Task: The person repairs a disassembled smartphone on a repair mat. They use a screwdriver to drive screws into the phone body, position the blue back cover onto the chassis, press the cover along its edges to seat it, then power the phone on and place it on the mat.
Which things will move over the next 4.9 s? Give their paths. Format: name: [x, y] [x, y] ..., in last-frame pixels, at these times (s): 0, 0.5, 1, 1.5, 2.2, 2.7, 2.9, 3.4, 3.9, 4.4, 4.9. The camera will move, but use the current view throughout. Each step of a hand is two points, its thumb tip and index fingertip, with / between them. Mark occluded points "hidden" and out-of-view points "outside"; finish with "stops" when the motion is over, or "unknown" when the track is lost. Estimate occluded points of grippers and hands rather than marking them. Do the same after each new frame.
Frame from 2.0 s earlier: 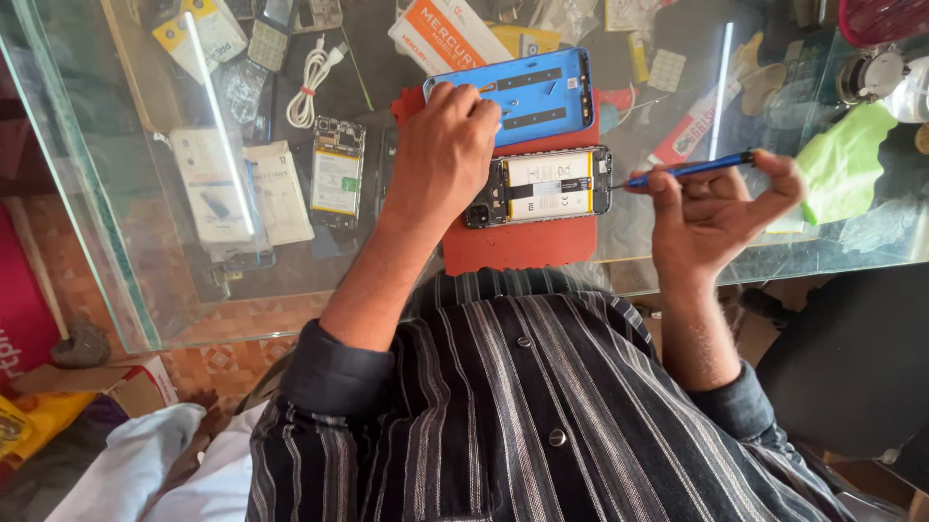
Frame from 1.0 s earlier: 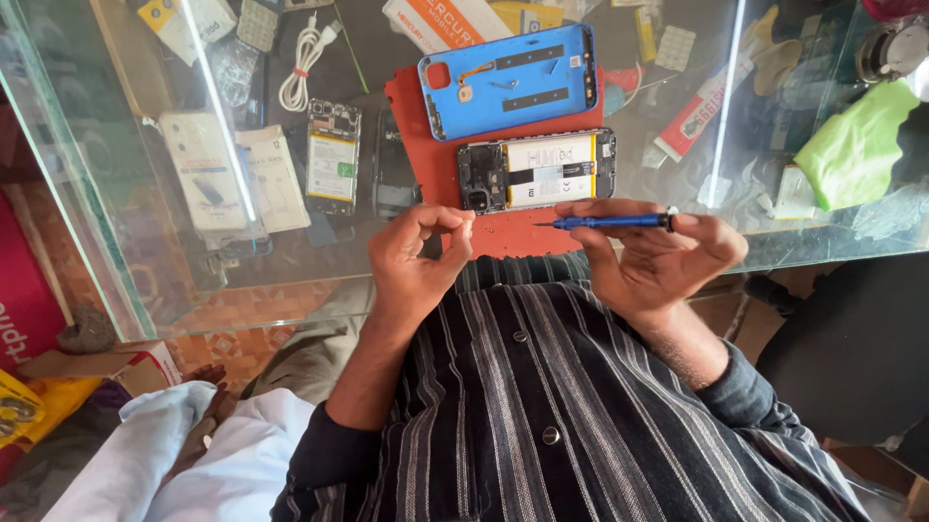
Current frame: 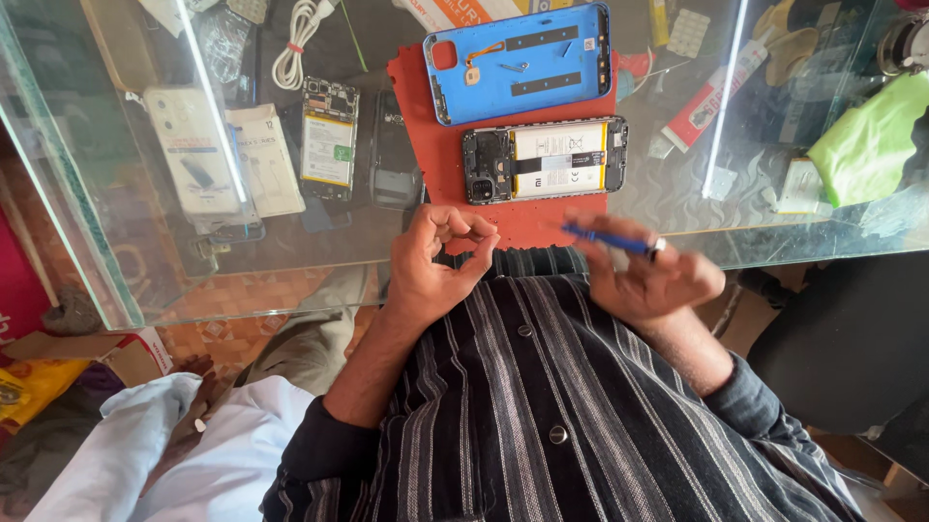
blue precision screwdriver: [610, 239] [561, 205] [538, 212] [501, 217] [499, 219] [493, 226] [498, 212] [582, 188] [509, 240] [488, 195] [437, 93]
left hand: [490, 239]/[461, 228] [478, 253]/[458, 245] [461, 240]/[441, 234] [455, 234]/[436, 228] [454, 234]/[435, 229] [454, 239]/[436, 233] [452, 229]/[433, 223] [456, 235]/[436, 230] [468, 235]/[438, 227] [457, 195]/[421, 184] [426, 126]/[407, 99]
right hand: [575, 228]/[648, 232] [551, 216]/[592, 217] [538, 209]/[543, 182] [511, 219]/[491, 170] [508, 221]/[492, 173] [504, 221]/[485, 177] [510, 217]/[490, 175] [556, 196]/[562, 183] [502, 240]/[539, 238] [480, 208]/[525, 203] [460, 124]/[466, 101]

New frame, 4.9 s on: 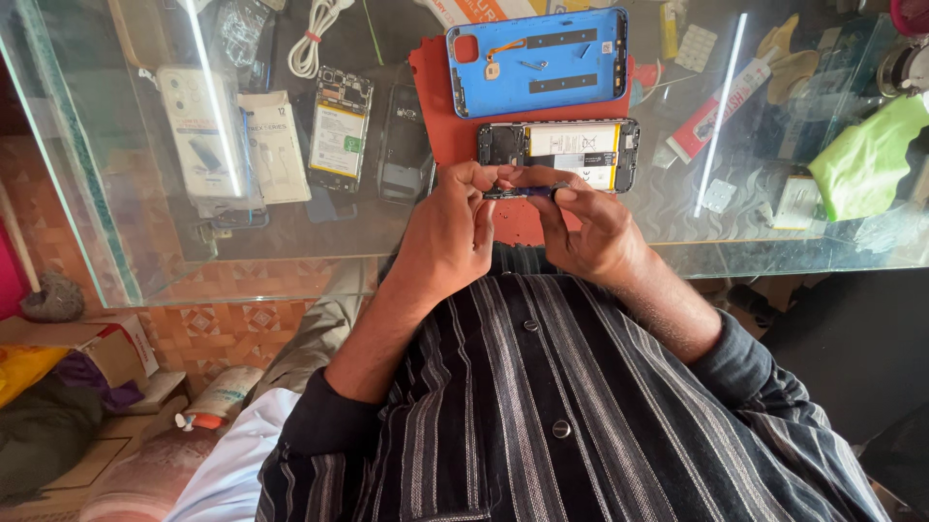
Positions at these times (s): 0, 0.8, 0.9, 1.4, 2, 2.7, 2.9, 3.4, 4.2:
blue precision screwdriver: [525, 193] [531, 172] [530, 172] [502, 248] [519, 310] [654, 249] [658, 253] [680, 237] [680, 237]
blue phone back cover: [537, 62] [537, 62] [537, 62] [537, 62] [537, 62] [535, 198] [530, 191] [523, 200] [501, 177]
left hand: [496, 207]/[482, 184] [479, 189]/[472, 170] [480, 193]/[470, 175] [499, 225]/[469, 196] [504, 270]/[480, 252] [494, 203]/[466, 162] [496, 185]/[474, 149] [480, 185]/[462, 173] [453, 185]/[434, 179]
right hand: [535, 210]/[559, 206] [525, 196]/[548, 188] [524, 201]/[548, 197] [503, 242]/[523, 233] [514, 276]/[515, 278] [633, 225]/[643, 207] [647, 220]/[653, 206] [615, 206]/[632, 191] [587, 203]/[591, 192]

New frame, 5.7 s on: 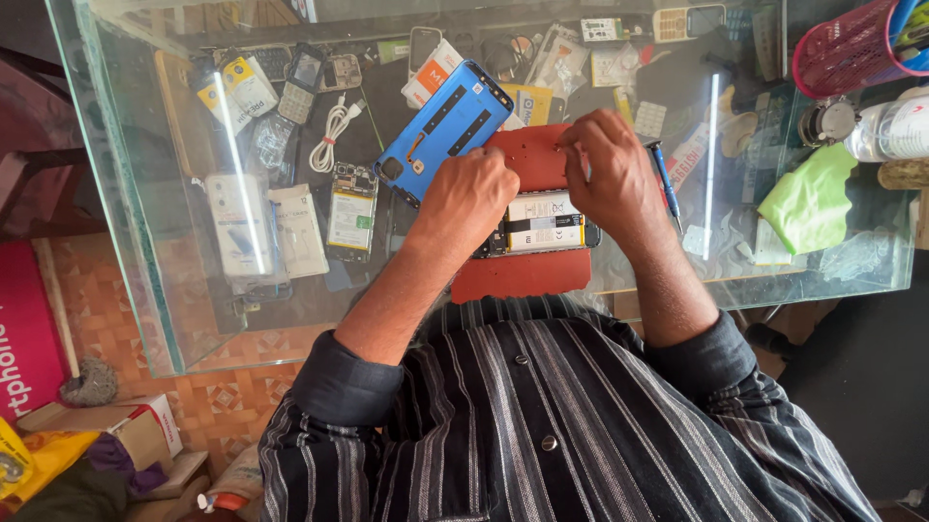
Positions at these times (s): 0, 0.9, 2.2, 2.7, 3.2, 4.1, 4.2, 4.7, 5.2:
blue phone back cover: [444, 130] [444, 130] [444, 130] [444, 130] [431, 54] [429, 66] [428, 64] [426, 61] [416, 40]
round metal magnet: [829, 123] [829, 123] [829, 123] [829, 123] outside [663, 30] [627, 40] [565, 20] [511, 7]
left hand: [492, 178]/[492, 187] [463, 166]/[456, 160] [426, 156]/[419, 146] [357, 106]/[345, 89] [373, 60]/[350, 57] [350, 55]/[338, 56] [347, 54]/[337, 54] [339, 49]/[329, 49] [327, 20]/[316, 21]
right hand: [575, 150]/[568, 140] [572, 140]/[566, 127] [476, 149]/[475, 135] [568, 93]/[548, 77] [844, 30]/outside [667, 60]/outside [650, 77]/[641, 14] [565, 68]/[522, 5] [562, 59]/[535, 9]

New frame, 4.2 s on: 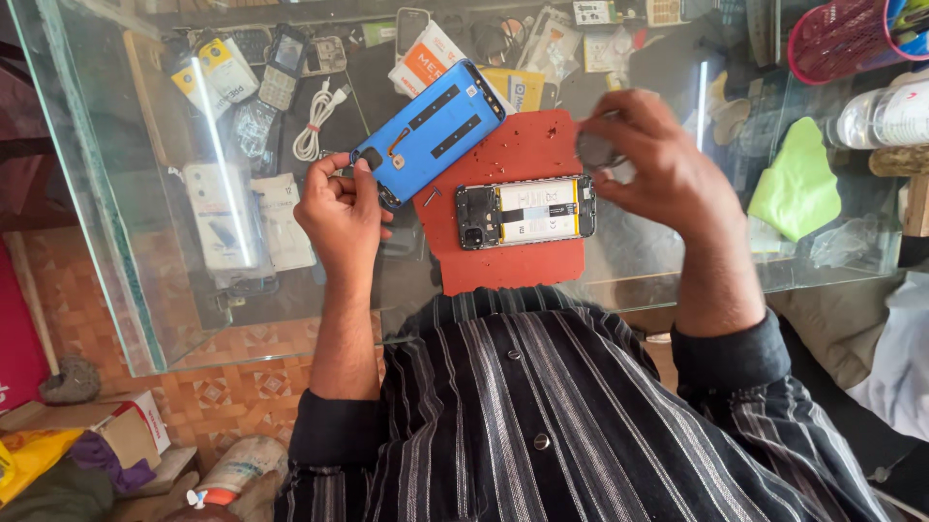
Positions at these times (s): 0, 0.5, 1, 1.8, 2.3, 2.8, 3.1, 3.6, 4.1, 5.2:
blue phone back cover: [430, 132] [428, 131] [419, 116] [438, 125] [441, 143] [446, 154] [449, 162] [452, 180] stops
opened smartphone with exposed battery: [525, 212] [525, 212] [525, 212] [525, 212] [525, 212] [525, 212] [525, 212] [525, 212] [525, 212] [521, 284]
round metal magnet: [599, 146] [550, 151] [502, 142] [816, 86] [765, 171] stops
left hand: [366, 154]/[356, 151] [360, 152]/[350, 149] [351, 133]/[340, 130] [378, 109]/[364, 108] [369, 132]/[362, 137] [376, 149]/[370, 154] [381, 164]/[377, 167] [391, 186]/[387, 189] [393, 191]/[389, 193] [392, 204]/[389, 190]
right hand: [620, 169]/[611, 125] [549, 174]/[514, 128] [547, 161]/[525, 126] [775, 97]/[823, 82] [546, 219]/[531, 179] [522, 236]/[500, 204] [537, 238]/[520, 218] [573, 251]/[560, 236] [591, 264]/[587, 230] [544, 308]/[550, 252]

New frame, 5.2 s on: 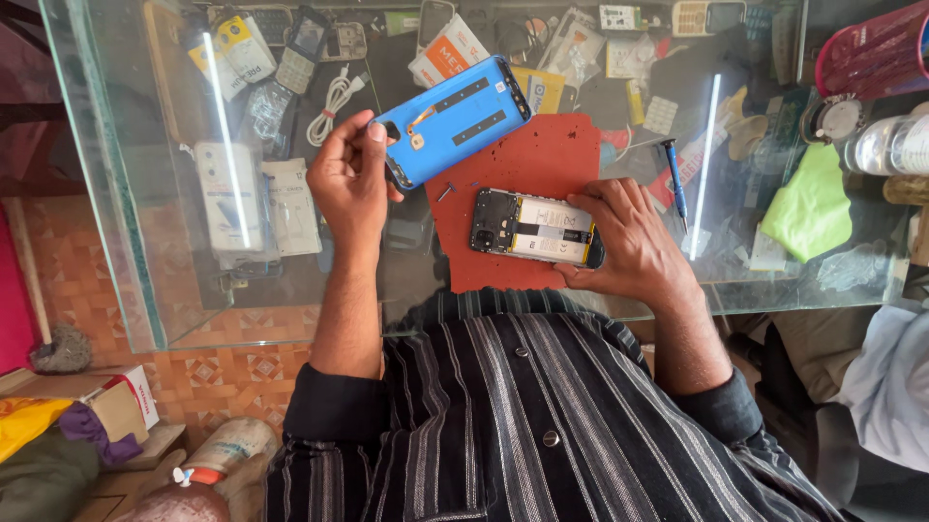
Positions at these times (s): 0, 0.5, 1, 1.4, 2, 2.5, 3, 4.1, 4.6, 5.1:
blue phone back cover: [451, 123] [456, 136] [460, 152] [428, 124] [411, 111] [476, 168] [527, 194] [508, 158] [566, 238] [609, 225]
opened smartphone with exposed battery: [539, 229] [537, 245] [536, 251] [537, 244] [536, 223] stops
left hand: [377, 113]/[374, 100] [374, 115]/[388, 109] [400, 125]/[393, 100] [352, 121]/[351, 95] [325, 115]/[330, 89] [401, 144]/[407, 115] [456, 186]/[454, 155] [438, 158]/[436, 132] [514, 212]/[524, 185] [501, 209]/[491, 169]
right hand: [562, 269]/[574, 198] [554, 275]/[572, 198] [555, 256]/[560, 211] [518, 235]/[523, 200] [471, 209]/[470, 198] [620, 171]/[622, 162] [598, 231]/[605, 228] [595, 232]/[603, 227] [581, 227]/[589, 214] [600, 204]/[612, 195]

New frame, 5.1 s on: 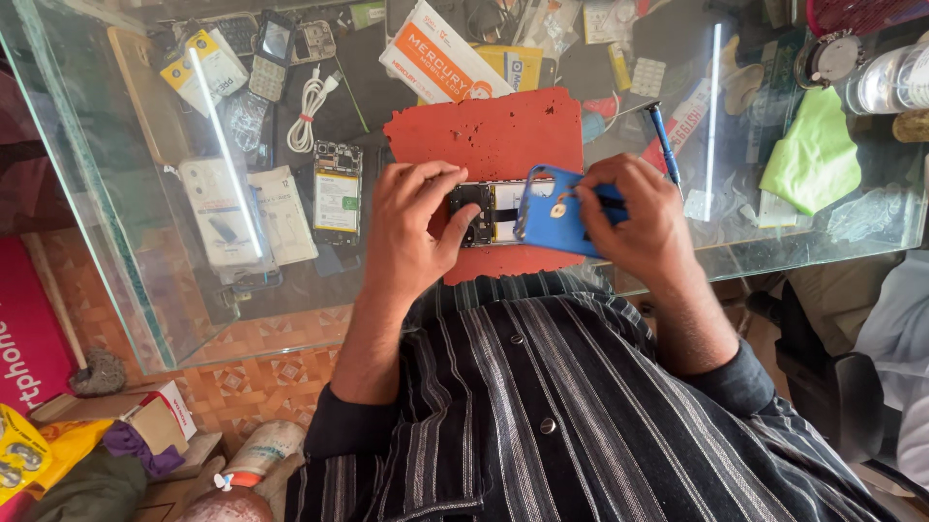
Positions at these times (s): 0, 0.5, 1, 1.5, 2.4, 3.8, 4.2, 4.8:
blue phone back cover: [588, 215] [594, 207] [595, 208] [597, 207] [597, 207] [580, 255] stops
left hand: [480, 210]/[466, 172] [492, 217]/[474, 177] [481, 209]/[474, 184] [490, 203]/[475, 181] [461, 190]/[466, 175] [540, 238]/[552, 220] stops
right hand: [578, 194]/[588, 185] [596, 179]/[608, 170] [600, 181]/[612, 172] [603, 181]/[613, 173] [600, 181]/[613, 175] [568, 222]/[585, 212] [569, 228]/[571, 212] [573, 224]/[579, 209]

